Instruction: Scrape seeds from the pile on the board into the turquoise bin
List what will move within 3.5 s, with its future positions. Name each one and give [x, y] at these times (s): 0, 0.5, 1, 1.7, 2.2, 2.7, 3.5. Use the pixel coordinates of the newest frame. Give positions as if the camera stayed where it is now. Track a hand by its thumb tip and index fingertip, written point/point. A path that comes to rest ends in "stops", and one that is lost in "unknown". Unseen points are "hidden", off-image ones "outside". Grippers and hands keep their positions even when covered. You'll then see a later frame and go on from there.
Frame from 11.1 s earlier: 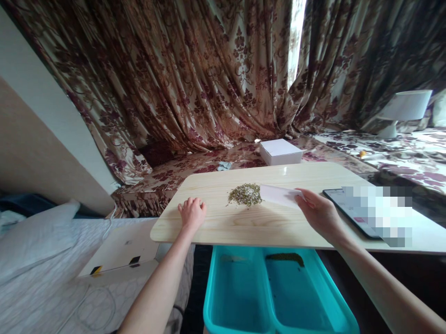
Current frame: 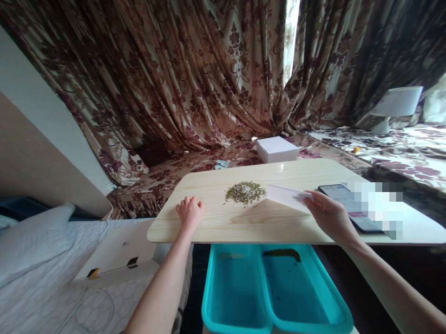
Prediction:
white scraper card: [287, 198] [281, 216] [257, 241] [273, 204] [272, 205] stops
right hand: [304, 200]/[299, 194] [299, 221]/[294, 215] [275, 252]/[267, 244] [290, 208]/[285, 203] [289, 207]/[283, 202] stops

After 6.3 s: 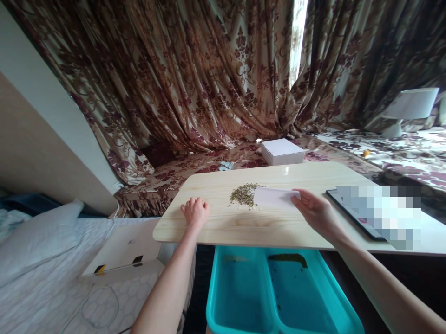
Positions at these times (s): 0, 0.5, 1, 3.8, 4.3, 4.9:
white scraper card: [275, 198] [268, 199] [276, 201] [280, 211] [282, 212] [283, 214]
right hand: [291, 197]/[288, 194] [283, 198]/[278, 194] [292, 200]/[288, 196] [298, 209]/[292, 204] [297, 207]/[291, 204] [298, 203]/[291, 204]

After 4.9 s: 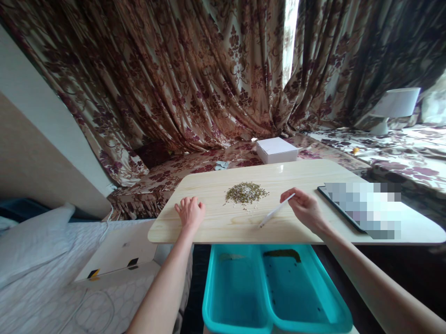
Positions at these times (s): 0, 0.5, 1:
white scraper card: [276, 211] [300, 212] [274, 199]
right hand: [290, 199]/[283, 201] [301, 202]/[301, 206] [289, 198]/[288, 193]

